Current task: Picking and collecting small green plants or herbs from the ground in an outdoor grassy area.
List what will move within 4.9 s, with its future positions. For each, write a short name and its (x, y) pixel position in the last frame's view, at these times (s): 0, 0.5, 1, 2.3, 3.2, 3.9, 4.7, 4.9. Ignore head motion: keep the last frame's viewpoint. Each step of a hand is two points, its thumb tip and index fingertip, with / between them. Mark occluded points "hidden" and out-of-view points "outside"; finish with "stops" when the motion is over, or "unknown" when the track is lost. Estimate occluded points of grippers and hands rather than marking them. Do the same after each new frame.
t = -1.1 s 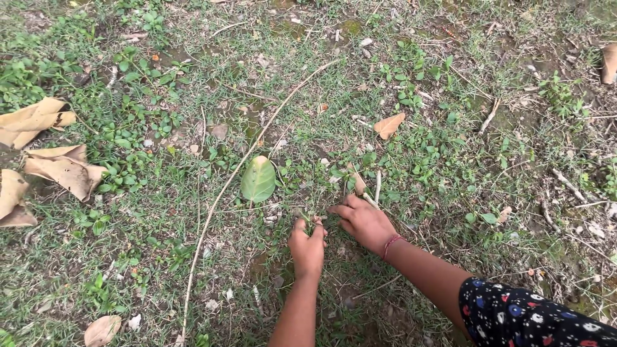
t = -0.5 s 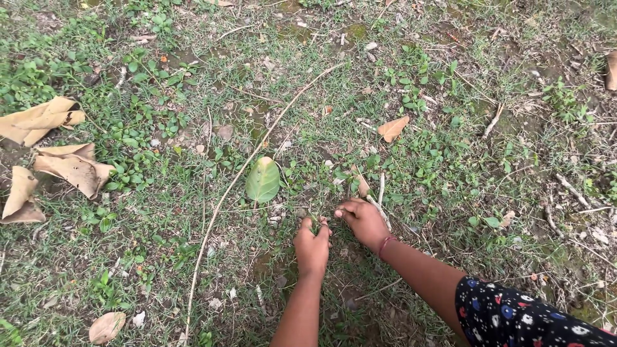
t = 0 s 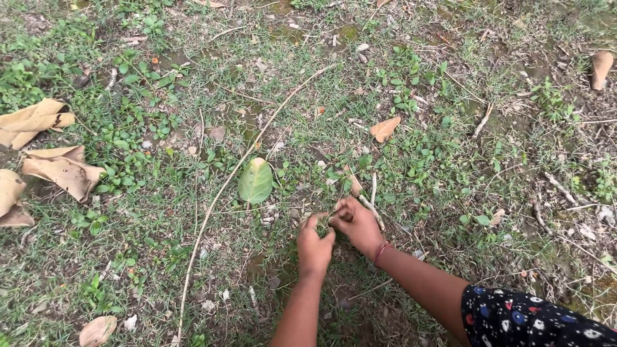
small bunch of green sprigs: (319, 226) (310, 222) (309, 219) (311, 221) (317, 223) (320, 225) (311, 225) (312, 226)
left hand: (331, 231)/(323, 214) (318, 222)/(311, 214) (317, 227)/(315, 217) (321, 221)/(314, 222) (327, 222)/(321, 221) (334, 214)/(327, 216) (322, 222)/(321, 227) (323, 222)/(322, 225)
right hand: (335, 220)/(337, 211) (336, 211)/(322, 204) (333, 210)/(329, 207) (339, 213)/(329, 208) (356, 222)/(341, 217) (342, 216)/(340, 218) (347, 225)/(338, 218) (343, 228)/(339, 223)

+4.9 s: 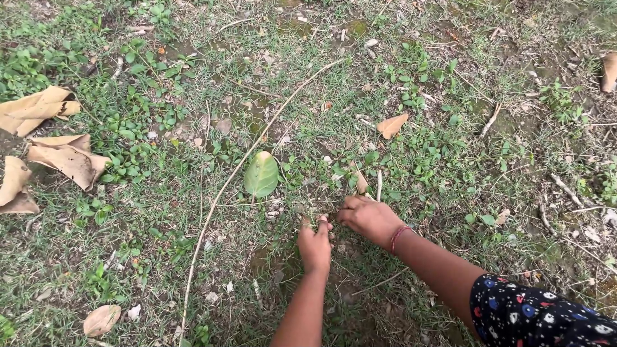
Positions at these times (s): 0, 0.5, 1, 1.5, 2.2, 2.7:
left hand: (324, 218)/(323, 220) (324, 218)/(319, 216) stops
right hand: (345, 224)/(341, 219) (343, 209)/(341, 205) (339, 211)/(338, 211) (335, 215)/(334, 206) (339, 215)/(339, 212) (335, 214)/(336, 220)

